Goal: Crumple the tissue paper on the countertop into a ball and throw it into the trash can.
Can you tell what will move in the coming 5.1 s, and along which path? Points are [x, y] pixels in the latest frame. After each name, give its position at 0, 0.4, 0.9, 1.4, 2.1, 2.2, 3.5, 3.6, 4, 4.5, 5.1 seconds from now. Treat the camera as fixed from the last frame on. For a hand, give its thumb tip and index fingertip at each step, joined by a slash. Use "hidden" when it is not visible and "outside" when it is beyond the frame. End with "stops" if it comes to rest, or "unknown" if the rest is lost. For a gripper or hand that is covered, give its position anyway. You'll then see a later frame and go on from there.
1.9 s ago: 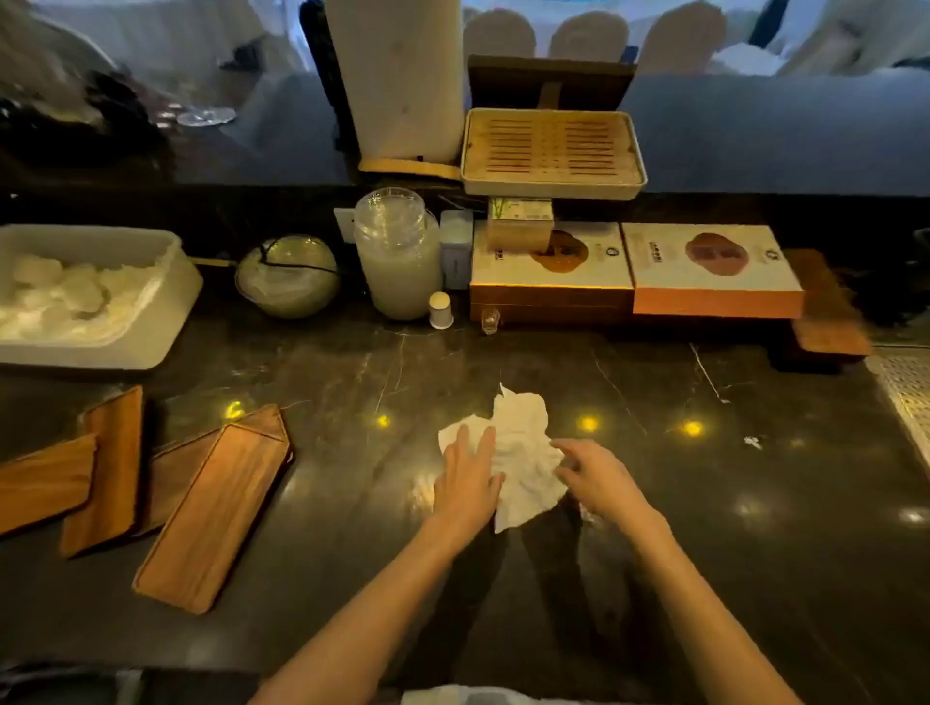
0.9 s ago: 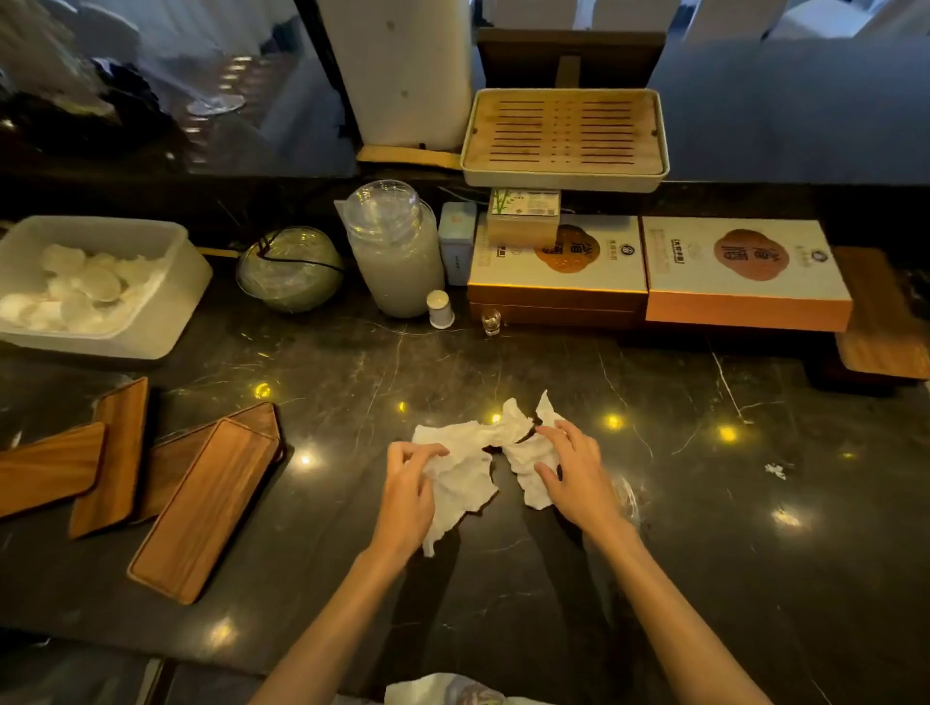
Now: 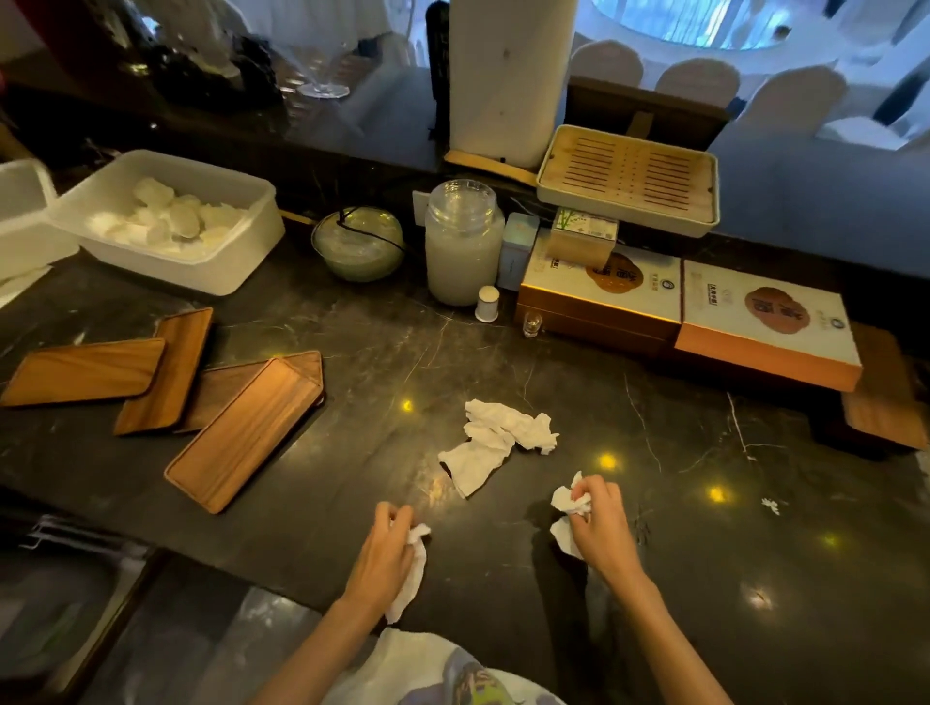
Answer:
white tissue: [411, 570] [342, 642] outside outside [335, 703] [348, 693] [366, 695] stops
white tissue: [568, 513] [480, 564] outside outside outside outside outside stops
left hand: [413, 539]/[417, 523] [321, 617]/[332, 621] outside outside outside/[348, 703] outside/[360, 689] outside outside outside outside [411, 542]/[420, 512]
right hand: [576, 512]/[568, 494] [487, 545]/[472, 554] outside/[439, 668] outside outside outside outside outside outside outside [550, 586]/[567, 531]

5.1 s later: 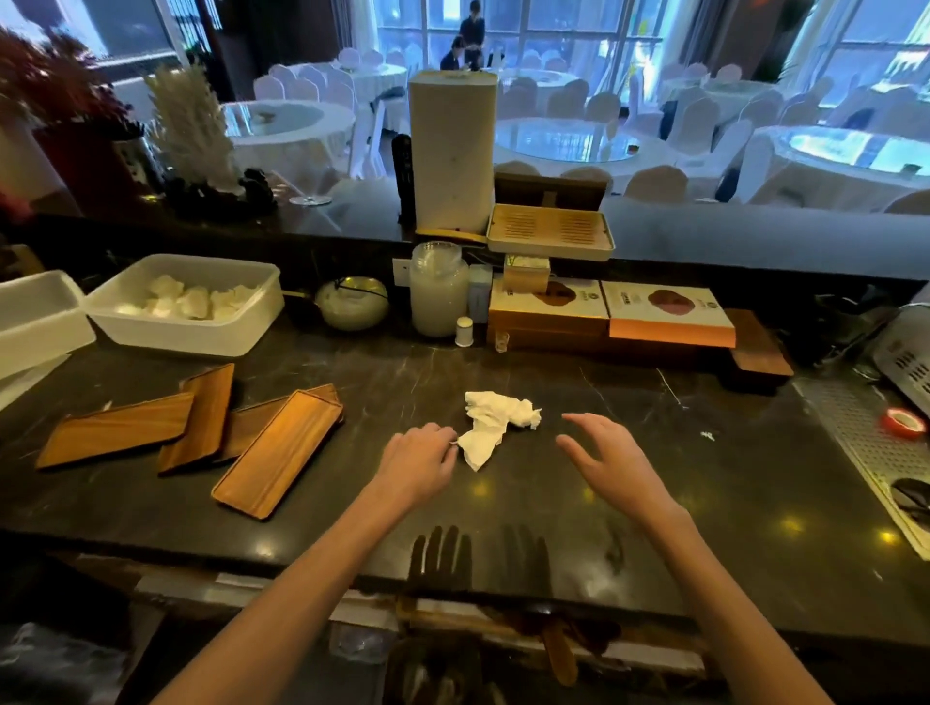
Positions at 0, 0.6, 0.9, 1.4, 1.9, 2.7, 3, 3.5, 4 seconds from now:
white tissue: [480, 440] [487, 437] [488, 443] [480, 448] [449, 469] [436, 471] [388, 539] [311, 698] [323, 667]
white tissue: [506, 410] [504, 404] [493, 409] [508, 404] [534, 433] [552, 475] [526, 545] outside [475, 701]
left hand: [458, 444]/[459, 432] [478, 424]/[478, 418] [483, 426]/[486, 417] [475, 443]/[479, 432] [455, 472]/[448, 466] [454, 483]/[435, 461] [396, 546]/[392, 539] outside/[309, 695] outside/[307, 671]
right hand: [561, 441]/[564, 415] [526, 401]/[526, 392] [515, 408]/[507, 383] [529, 410]/[529, 408] [555, 447]/[555, 440] [543, 476]/[553, 470] [517, 535]/[516, 520] outside/[488, 692] outside/[461, 694]

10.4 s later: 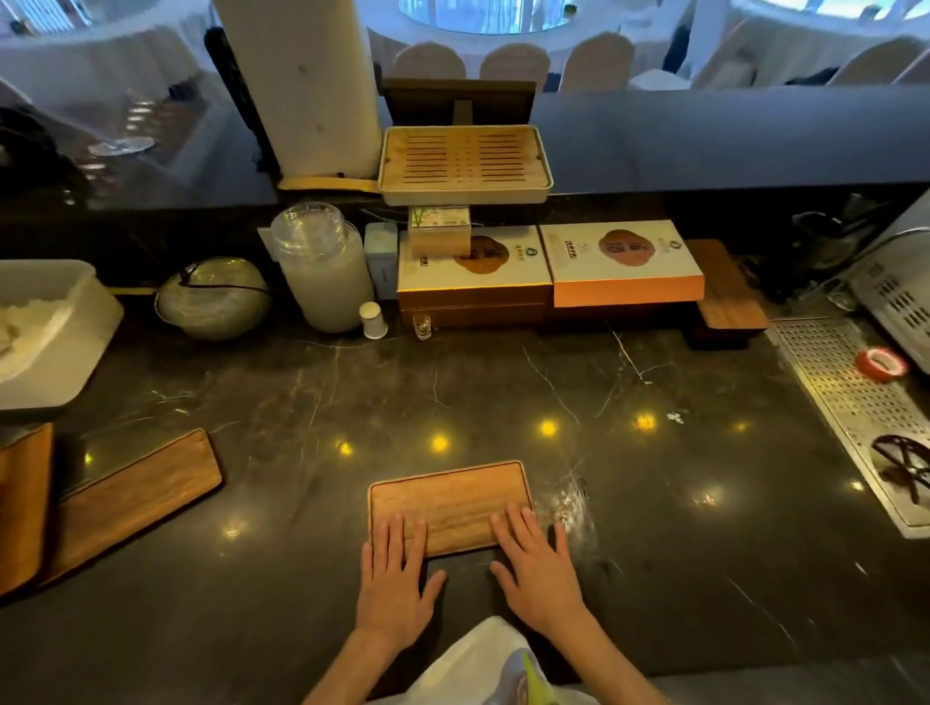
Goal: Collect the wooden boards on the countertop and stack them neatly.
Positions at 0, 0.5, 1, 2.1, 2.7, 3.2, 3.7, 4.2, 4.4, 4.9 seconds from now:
rectangular wooden board: [449, 509] [455, 448] [459, 444] [531, 429] [531, 429] [531, 429] [531, 429] [531, 429] hidden hidden
rectangular wooden board: outside outside outside outside outside [267, 461] [438, 456] [457, 448] stops
left hand: [443, 564]/[412, 513] [438, 481]/[424, 442] [439, 472]/[426, 441] outside outside [119, 476]/[110, 470] [343, 461]/[342, 450] [386, 451]/[386, 434] [393, 457]/[384, 439] [386, 472]/[378, 429]
right hand: [496, 559]/[499, 508] [488, 483]/[496, 444] [487, 474]/[495, 443] outside outside [280, 452]/[297, 426] [497, 452]/[506, 430] [528, 434]/[527, 412] [526, 445]/[531, 418] [525, 454]/[530, 428]

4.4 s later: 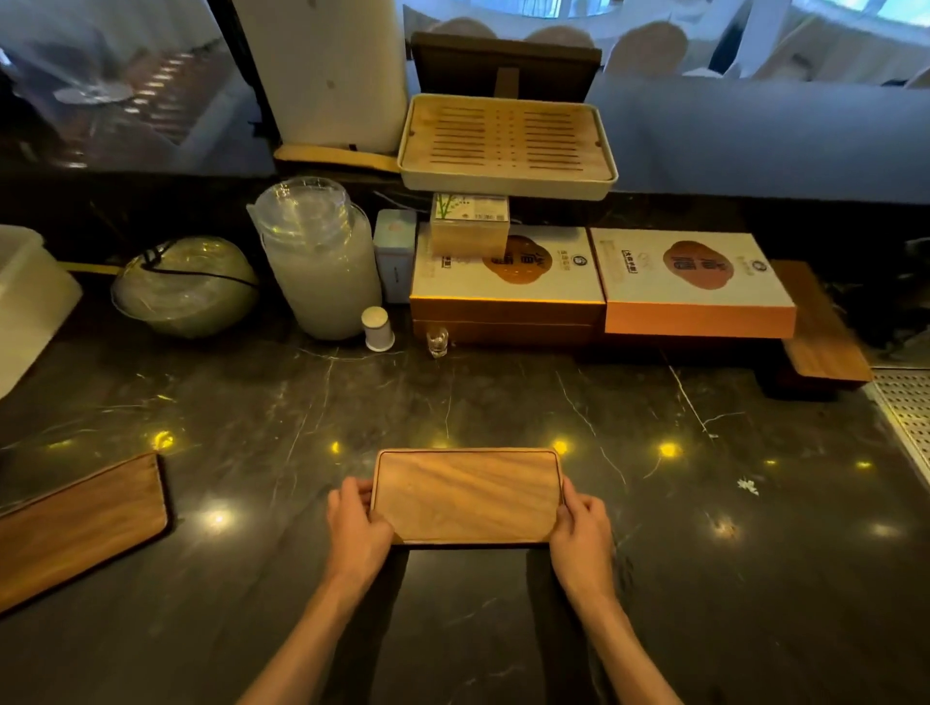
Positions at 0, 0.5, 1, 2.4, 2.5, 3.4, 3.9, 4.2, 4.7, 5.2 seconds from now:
rectangular wooden board: [466, 496] [467, 499] [466, 501] [488, 481] stops
rectangular wooden board: outside outside outside outside outside outside [164, 448] [366, 504] [473, 512] [470, 492]
left hand: [389, 512]/[380, 488] [379, 530]/[373, 474] [382, 527]/[379, 477] outside outside outside [19, 471]/[43, 452] [250, 497]/[262, 470] [388, 515]/[383, 476] [396, 481]/[386, 452]
right hand: [560, 509]/[567, 472] [558, 523]/[566, 487] [562, 522]/[567, 488] [96, 529]/[120, 481] [11, 529]/[49, 479] outside [227, 452]/[246, 436] [469, 522]/[483, 494] [569, 533]/[561, 501] [565, 515]/[551, 483]

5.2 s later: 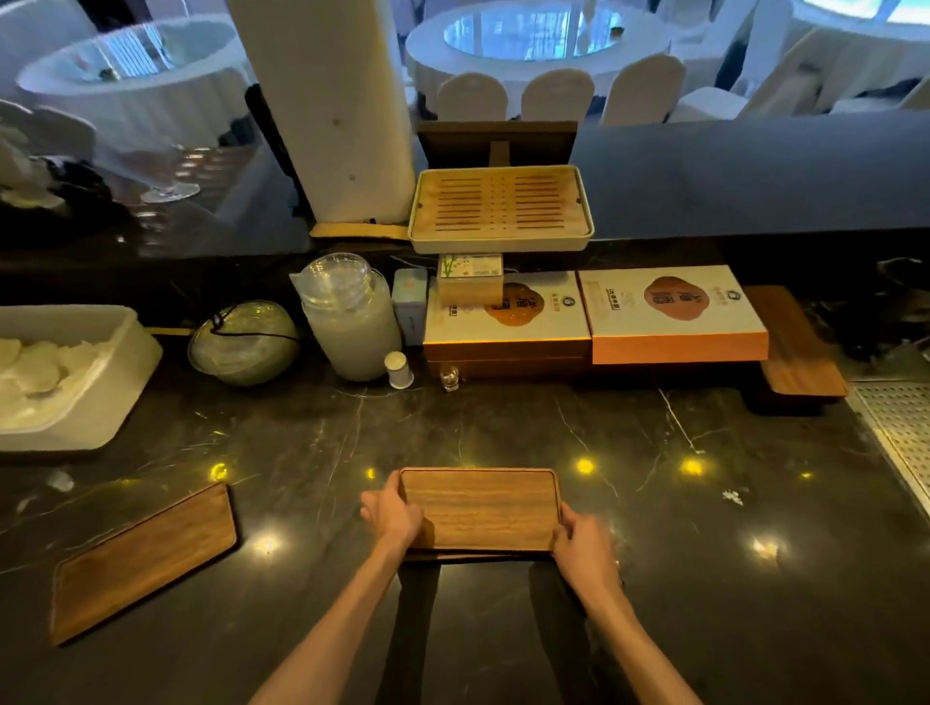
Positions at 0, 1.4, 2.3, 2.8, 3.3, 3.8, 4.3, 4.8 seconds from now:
rectangular wooden board: [142, 560] [142, 560] [142, 560] [129, 561] [142, 589] [247, 559] [467, 518] [476, 519]
left hand: [416, 500]/[407, 476] [412, 519]/[408, 501] [243, 576]/[260, 562] [16, 626]/[23, 611] [38, 650]/[60, 626] [151, 605]/[167, 585] [369, 528]/[384, 518] [384, 525]/[394, 518]
right hand: [560, 526]/[548, 499] [542, 536]/[564, 501] [393, 536]/[389, 532] [206, 542]/[235, 508] [223, 565]/[230, 557] [333, 540]/[335, 530] [567, 543]/[556, 515] [556, 539]/[559, 506]

